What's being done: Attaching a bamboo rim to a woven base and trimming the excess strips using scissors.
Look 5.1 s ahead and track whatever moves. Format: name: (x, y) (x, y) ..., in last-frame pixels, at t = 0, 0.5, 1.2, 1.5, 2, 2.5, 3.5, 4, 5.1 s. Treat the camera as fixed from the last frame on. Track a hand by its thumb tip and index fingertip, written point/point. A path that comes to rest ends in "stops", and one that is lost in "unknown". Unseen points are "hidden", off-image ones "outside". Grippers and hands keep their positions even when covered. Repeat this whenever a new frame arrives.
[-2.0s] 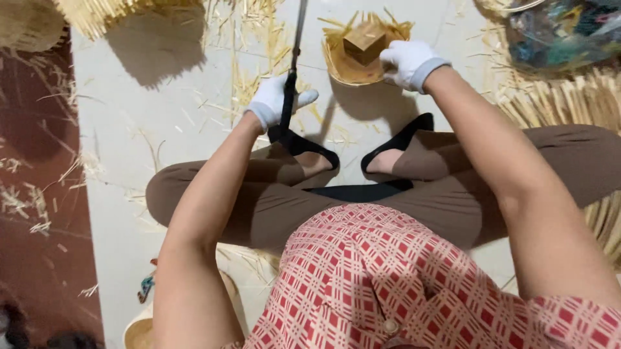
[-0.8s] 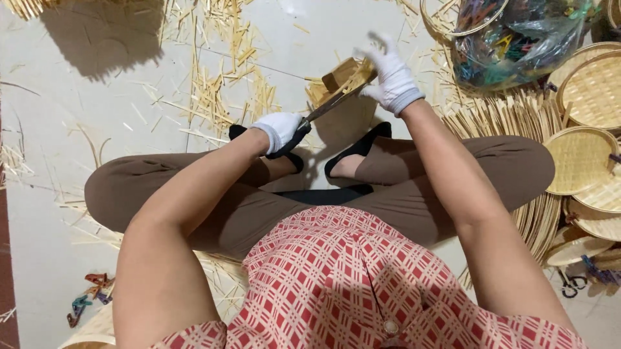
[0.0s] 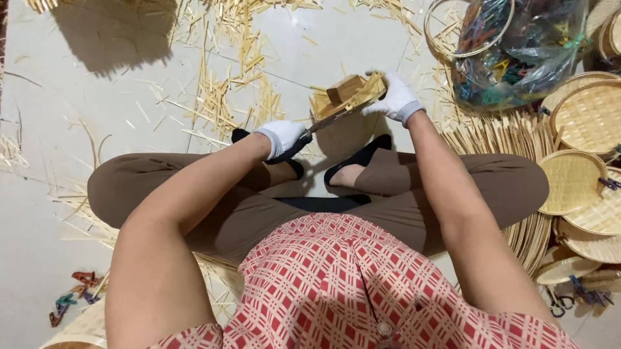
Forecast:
round woven bamboo tray: (351, 103) (350, 100) (352, 93) (355, 97) (359, 88) (357, 90) (353, 104) (358, 102) (354, 93)
left hand: (308, 142)/(298, 145) (314, 139)/(305, 138) (315, 134)/(307, 134) (309, 139)/(297, 135) (310, 139)/(298, 144) (317, 135)/(308, 136) (318, 141)/(305, 145) (317, 140)/(301, 147) (309, 134)/(296, 135)
right hand: (362, 114)/(368, 72) (356, 113)/(364, 68) (353, 109)/(372, 45) (360, 110)/(372, 70) (360, 108)/(379, 51) (359, 106)/(372, 68) (362, 109)/(367, 83) (366, 112)/(373, 71) (359, 106)/(365, 68)

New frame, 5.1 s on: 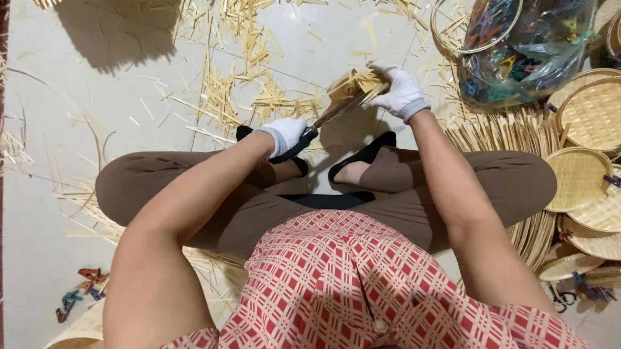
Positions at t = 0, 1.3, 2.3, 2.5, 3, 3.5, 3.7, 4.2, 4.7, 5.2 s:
large black-handled scissors: (318, 123) (316, 122) (322, 122) (308, 99) (292, 140) (258, 66) (253, 53) (243, 41) (238, 56) (234, 69)
round wooden mold with block handle: (345, 91) (347, 88) (360, 80) (364, 77) stops
left hand: (313, 134)/(300, 136) (310, 138)/(300, 132) (322, 133)/(310, 132) (314, 114)/(304, 121) (276, 131)/(274, 124) (256, 82)/(239, 81) (255, 78)/(238, 69) (250, 79)/(241, 77) (317, 99)/(318, 72) (322, 188)/(307, 165)
right hand: (362, 106)/(368, 68) (363, 106)/(375, 72) (373, 94)/(387, 76) (376, 96)/(390, 77) (374, 140)/(378, 127) (372, 147)/(377, 133) (364, 168)/(371, 152) (349, 177)/(360, 161) (344, 213)/(345, 181) (505, 157)/(493, 125)

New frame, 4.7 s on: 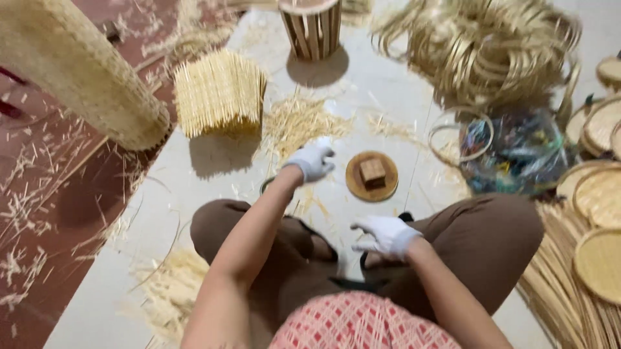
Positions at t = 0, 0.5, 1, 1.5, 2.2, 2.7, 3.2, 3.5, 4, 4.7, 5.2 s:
round wooden mold with block handle: (372, 175) (372, 175) (372, 175) (387, 184) (382, 190) (380, 181) (377, 186) (383, 182) (384, 177) (387, 165) (319, 138)
round woven bamboo tray: hidden hidden hidden hidden hidden hidden hidden hidden hidden (403, 182) (387, 172)
left hand: (329, 168)/(330, 157) (326, 193)/(318, 186) (338, 194)/(333, 191) (363, 167)/(357, 169) (365, 173)/(365, 174) (370, 162)/(371, 172) (366, 169)/(367, 175) (387, 166)/(380, 160) (385, 190)/(396, 183) (384, 181)/(395, 167) (335, 157)/(338, 140)
right hand: (357, 247)/(357, 227) (458, 178)/(448, 167) (395, 171)/(395, 165) (409, 161)/(412, 163) (393, 166)/(394, 173) (388, 157)/(391, 165) (389, 160)/(387, 168) (395, 169)/(395, 176) (391, 170)/(390, 175) (390, 170)/(390, 175) (382, 162)/(380, 167)

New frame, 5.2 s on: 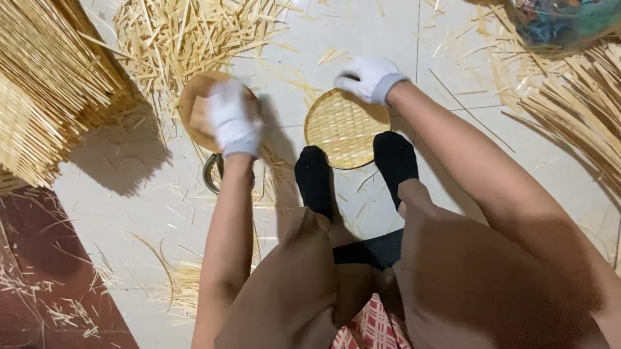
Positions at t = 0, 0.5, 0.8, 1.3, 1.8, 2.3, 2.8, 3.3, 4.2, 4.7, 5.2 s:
round woven bamboo tray: (347, 128) (346, 128) (348, 121) (345, 99) (344, 126) (349, 118) (344, 128) (343, 128) (342, 127) (355, 128) (352, 124)
left hand: (261, 118)/(247, 89) (315, 108)/(311, 110) (305, 113)/(306, 112) (300, 108)/(298, 103) (311, 104)/(309, 103) (308, 97)/(308, 95) (315, 106)/(311, 107) (314, 98)/(312, 101) (313, 102)/(311, 103) (313, 109)/(311, 101) (312, 115)/(310, 107)
right hand: (336, 84)/(338, 82) (324, 95)/(330, 88) (365, 84)/(363, 79) (384, 89)/(385, 72) (338, 85)/(340, 82) (369, 87)/(374, 82) (331, 92)/(334, 89) (353, 91)/(357, 88) (343, 88)/(347, 88) (406, 102)/(402, 90) (586, 157)/(595, 149)

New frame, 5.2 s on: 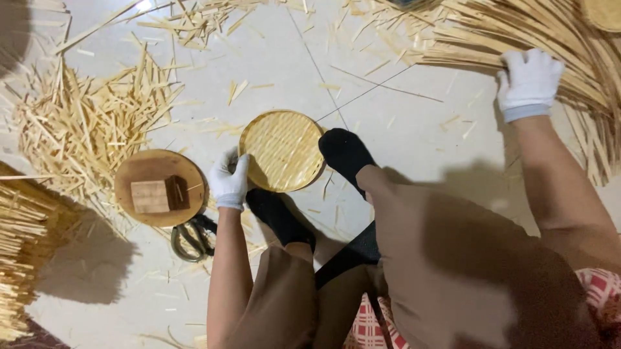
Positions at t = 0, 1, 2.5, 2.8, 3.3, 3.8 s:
long thin bamboo rim strip: hidden (354, 44) (315, 52) (350, 112) (363, 113) (348, 109)
left hand: (246, 156)/(242, 150) (240, 149)/(236, 146) (247, 146)/(240, 142) (246, 144)/(243, 141) (249, 142)/(243, 139) (249, 134)/(242, 137)
right hand: (504, 83)/(508, 73) (300, 96)/(296, 90) (264, 117)/(262, 113) (269, 124)/(266, 114) (269, 124)/(261, 120) (346, 31)/(348, 17)

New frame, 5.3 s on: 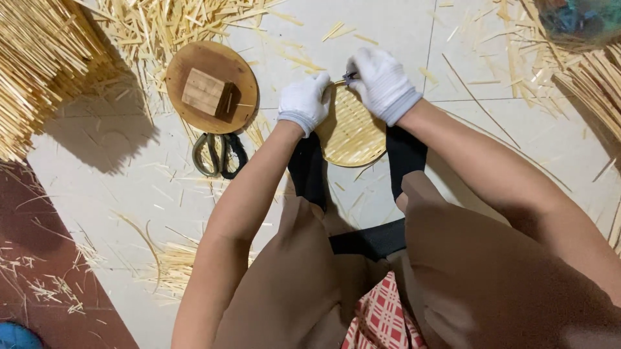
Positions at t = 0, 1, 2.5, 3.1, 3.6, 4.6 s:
round woven bamboo tray: (351, 124) (363, 99) (353, 107) (356, 116) stops
long thin bamboo rim strip: (456, 116) (369, 5) (347, 62) (355, 75) stops
small dark purple clip: (350, 75) (325, 115) (335, 151) (373, 162) (372, 160) hidden
left hand: (329, 89)/(324, 84) (334, 88)/(326, 81) (322, 84)/(329, 66) (313, 124)/(324, 80) (322, 77)/(321, 72) (314, 120)/(317, 80)
right hand: (350, 82)/(355, 64) (346, 55)/(347, 52) (349, 66)/(355, 57) (375, 83)/(376, 71) (372, 79)/(373, 74) (372, 78)/(373, 65)

